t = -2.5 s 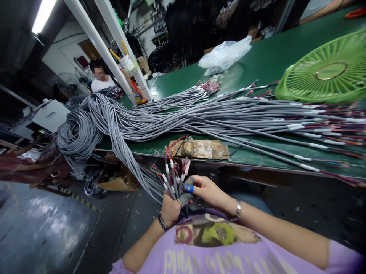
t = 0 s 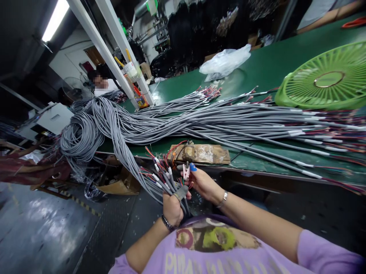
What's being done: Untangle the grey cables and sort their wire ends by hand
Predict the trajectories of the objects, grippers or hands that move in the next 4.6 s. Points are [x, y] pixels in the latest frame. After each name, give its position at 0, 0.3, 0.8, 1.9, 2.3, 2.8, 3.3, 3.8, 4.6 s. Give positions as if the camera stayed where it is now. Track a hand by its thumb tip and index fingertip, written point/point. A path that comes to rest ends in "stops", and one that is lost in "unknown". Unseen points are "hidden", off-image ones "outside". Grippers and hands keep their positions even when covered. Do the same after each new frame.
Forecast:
bundle of grey cables with red wire ends: [168, 186] [171, 185] [166, 188] [167, 190] [173, 194] [167, 192] [171, 193] [165, 194] [169, 187]
left hand: [185, 185]/[187, 192] [188, 185]/[188, 190] [182, 186]/[184, 193] [184, 187]/[185, 192] [192, 198]/[192, 200] [184, 192]/[185, 199] [189, 196]/[190, 202] [184, 193]/[185, 201] [187, 189]/[188, 193]
right hand: [189, 164]/[185, 173] [189, 162]/[184, 169] [189, 167]/[185, 171] [192, 179]/[187, 184] [186, 192]/[189, 195] [187, 190]/[190, 195] [182, 187]/[185, 193] [188, 181]/[192, 188] [184, 183]/[185, 187]

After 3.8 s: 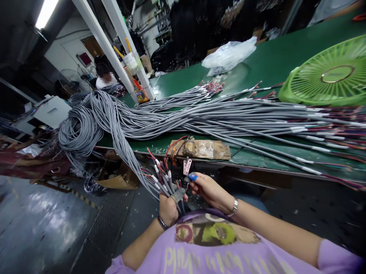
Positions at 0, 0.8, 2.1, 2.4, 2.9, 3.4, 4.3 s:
bundle of grey cables with red wire ends: [165, 188] [169, 181] [171, 178] [171, 178] [168, 184] [170, 185] [165, 182]
left hand: [184, 187]/[184, 195] [187, 184]/[187, 187] [187, 180]/[188, 184] [187, 181]/[187, 185] [186, 184]/[187, 189] [187, 186]/[188, 191] [183, 184]/[183, 190]
right hand: [188, 176]/[192, 182] [184, 177]/[185, 181] [189, 161]/[187, 168] [190, 159]/[186, 168] [191, 179]/[190, 183] [186, 185]/[186, 188] [192, 166]/[189, 174]

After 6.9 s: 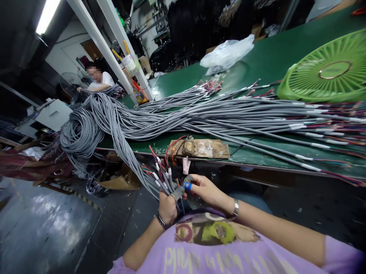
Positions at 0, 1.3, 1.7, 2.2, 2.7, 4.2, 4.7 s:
bundle of grey cables with red wire ends: [166, 185] [168, 179] [163, 184] [162, 186] [162, 183] [160, 183] [162, 176]
left hand: [183, 186]/[184, 192] [184, 178]/[186, 185] [180, 181]/[182, 189] [181, 186]/[182, 188] [182, 183]/[181, 186] [181, 185]/[179, 183] [183, 178]/[181, 177]
right hand: [182, 185]/[186, 188] [187, 159]/[185, 165] [188, 167]/[187, 177] [184, 179]/[189, 183] [189, 174]/[189, 178] [189, 169]/[188, 174] [189, 158]/[183, 164]

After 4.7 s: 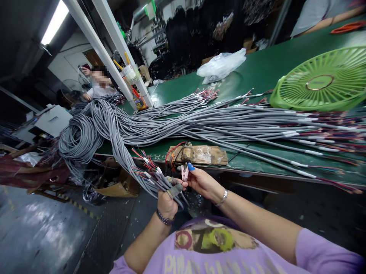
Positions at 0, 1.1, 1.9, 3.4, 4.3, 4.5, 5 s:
bundle of grey cables with red wire ends: [161, 183] [169, 188] [163, 186] [166, 187] [155, 211] [155, 212] [157, 214]
left hand: [182, 184]/[181, 183] [188, 195]/[185, 192] [182, 191]/[181, 192] [183, 192]/[183, 193] [175, 216]/[177, 218] [176, 219]/[176, 221] [176, 223]/[175, 223]
right hand: [188, 164]/[183, 171] [183, 195]/[183, 193] [192, 172]/[189, 181] [198, 177]/[195, 182] [267, 209]/[268, 210] [263, 210]/[263, 210] [246, 212]/[247, 214]

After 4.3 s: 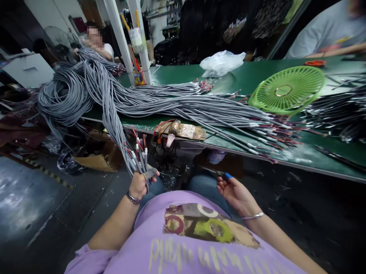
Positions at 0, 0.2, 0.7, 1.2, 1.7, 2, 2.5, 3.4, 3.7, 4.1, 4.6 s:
bundle of grey cables with red wire ends: [140, 164] [139, 166] [140, 168] [139, 169] [144, 166] [148, 166] [142, 165] [149, 154] [152, 153] stops
left hand: [156, 169]/[156, 172] [156, 172]/[155, 174] [155, 175]/[154, 176] [153, 176]/[152, 177] [158, 173]/[156, 177] [163, 175]/[164, 175] [156, 168]/[156, 173] [162, 155]/[163, 161] [166, 157]/[164, 163] stops
right hand: [223, 176]/[223, 176] [220, 176]/[220, 175] [208, 176]/[208, 177] [202, 176]/[202, 177] [177, 175]/[177, 175] [156, 165]/[157, 163] [164, 160]/[161, 161] [161, 166]/[161, 168] [166, 153]/[167, 157] [165, 152]/[169, 157] [163, 150]/[164, 154]

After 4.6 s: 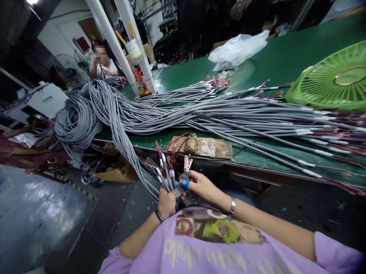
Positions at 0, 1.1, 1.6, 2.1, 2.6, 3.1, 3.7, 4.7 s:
bundle of grey cables with red wire ends: [168, 181] [165, 182] [166, 182] [163, 181] [168, 176] [170, 172] [167, 176] [170, 173]
left hand: [184, 184]/[183, 189] [180, 183]/[181, 188] [182, 183]/[182, 189] [178, 182]/[179, 189] [184, 183]/[184, 186] [186, 178]/[185, 181] [185, 183]/[185, 187] [186, 178]/[187, 182]
right hand: [180, 181]/[182, 181] [182, 181]/[186, 184] [180, 180]/[184, 184] [183, 181]/[184, 184] [191, 161]/[187, 170] [191, 154]/[184, 163] [191, 160]/[187, 164] [191, 156]/[184, 162]

